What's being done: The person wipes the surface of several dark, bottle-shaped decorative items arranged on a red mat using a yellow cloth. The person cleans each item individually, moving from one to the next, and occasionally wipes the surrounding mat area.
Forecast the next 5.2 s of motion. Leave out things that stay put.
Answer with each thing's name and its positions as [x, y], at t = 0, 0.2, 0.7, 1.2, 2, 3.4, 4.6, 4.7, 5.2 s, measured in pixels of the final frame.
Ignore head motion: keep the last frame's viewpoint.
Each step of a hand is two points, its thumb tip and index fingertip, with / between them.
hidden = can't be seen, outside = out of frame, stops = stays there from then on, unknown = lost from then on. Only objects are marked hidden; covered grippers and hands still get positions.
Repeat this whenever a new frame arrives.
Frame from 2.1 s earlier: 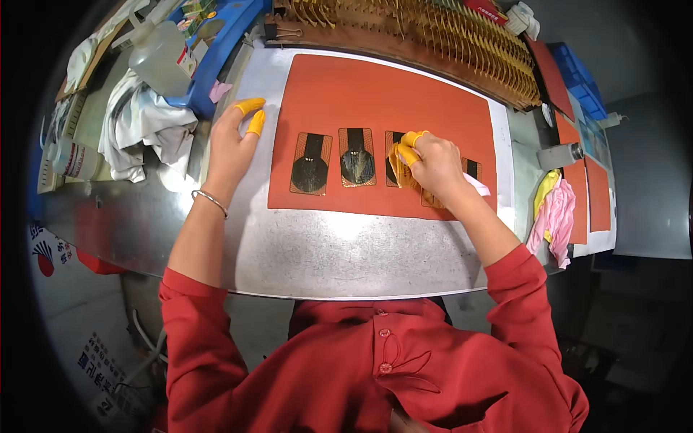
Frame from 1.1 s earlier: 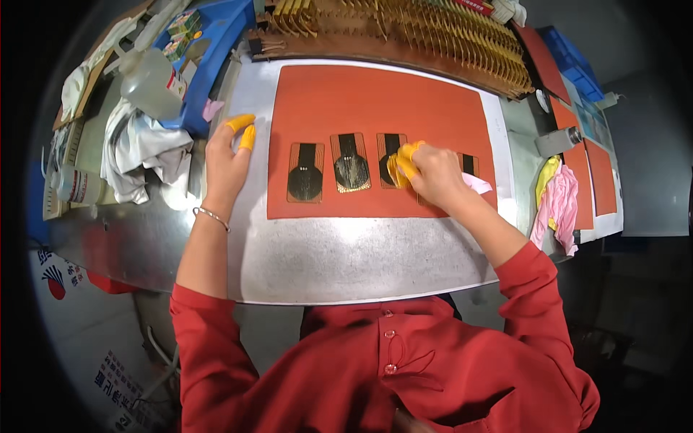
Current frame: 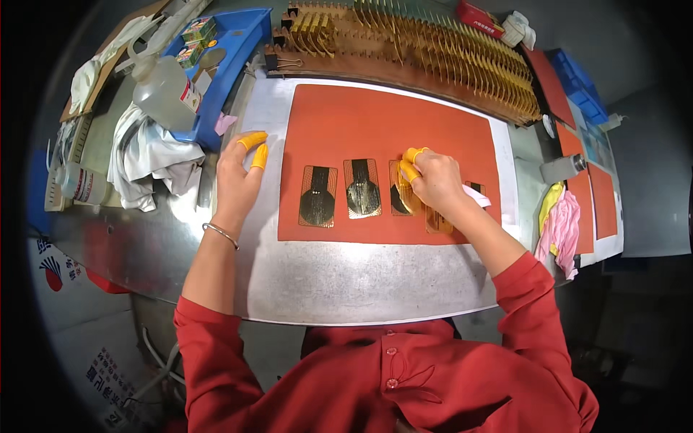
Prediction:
small pale pink wiping cloth: [475, 196] [477, 194] [477, 192] [477, 193] [474, 189] hidden hidden [476, 205] [494, 219]
left hand: [261, 151]/[264, 137] [262, 152]/[263, 138] [263, 150]/[265, 137] [260, 152]/[263, 139] [267, 154]/[268, 143] [241, 149]/[240, 139] [264, 154]/[266, 138] [262, 155]/[263, 139] [259, 150]/[261, 137]
right hand: [406, 164]/[413, 161] [410, 174]/[414, 169] [410, 165]/[412, 160] [411, 173]/[415, 169] [412, 172]/[413, 166] [579, 157]/[581, 152] [404, 181]/[404, 174] [401, 206]/[401, 197] [444, 238]/[444, 229]

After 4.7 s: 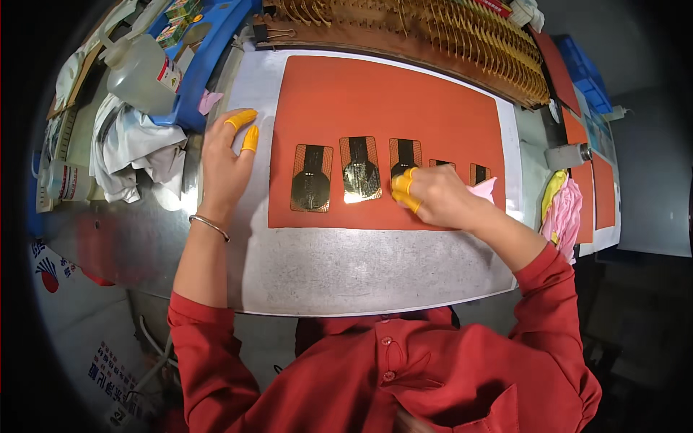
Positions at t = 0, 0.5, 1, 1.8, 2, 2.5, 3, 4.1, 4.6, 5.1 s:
small pale pink wiping cloth: [482, 189] [501, 207] [430, 201] [473, 248] [472, 245] [454, 229] hidden [416, 219] [571, 237] hidden
left hand: [251, 132]/[252, 115] [247, 127]/[250, 112] [247, 127]/[249, 113] [252, 129]/[254, 111] [251, 127]/[252, 111] [253, 126]/[255, 110] [256, 126]/[256, 112] [263, 124]/[263, 111] [343, 186]/[339, 130] [420, 211]/[436, 162]
right hand: [402, 187]/[402, 178] [447, 224]/[449, 215] [429, 194]/[429, 186] [416, 186]/[418, 181] [414, 187]/[416, 181] [373, 176]/[377, 171] [371, 156]/[370, 147] [314, 171]/[315, 168] [569, 194]/[565, 197] [587, 146]/[589, 143]

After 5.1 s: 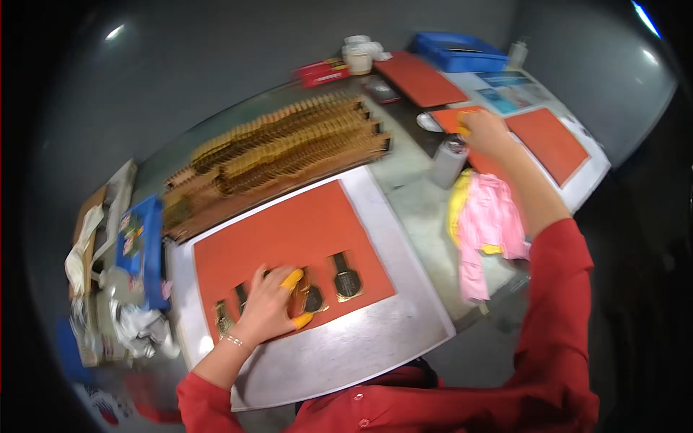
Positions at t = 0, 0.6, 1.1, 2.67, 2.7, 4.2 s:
small pale pink wiping cloth: hidden hidden [350, 290] [394, 268] [392, 271] [393, 281]
left hand: [311, 312]/[302, 272] [307, 292]/[297, 255] [194, 281]/[186, 268] [200, 287]/[196, 275] stops
right hand: [469, 133]/[470, 128] [472, 127]/[476, 126] [338, 293]/[343, 286] [333, 265]/[333, 263] [334, 272]/[335, 271] [341, 290]/[338, 287]

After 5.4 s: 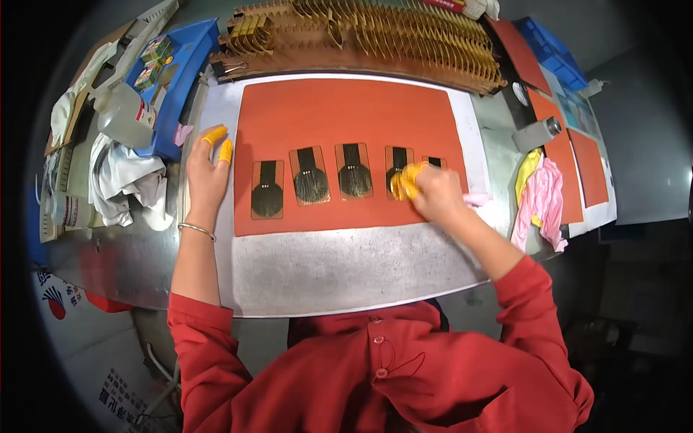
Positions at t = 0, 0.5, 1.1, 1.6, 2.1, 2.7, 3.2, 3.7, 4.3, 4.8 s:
small pale pink wiping cloth: [474, 199] [480, 206] hidden hidden hidden hidden hidden [479, 185] [470, 201] [573, 179]
right hand: [410, 183]/[412, 179] [417, 180]/[415, 176] [415, 178]/[414, 173] [401, 148]/[406, 144] [407, 150]/[412, 149] [409, 151]/[409, 148] [411, 151]/[411, 147] [406, 161]/[406, 155] [403, 203]/[403, 200] [568, 137]/[570, 138]

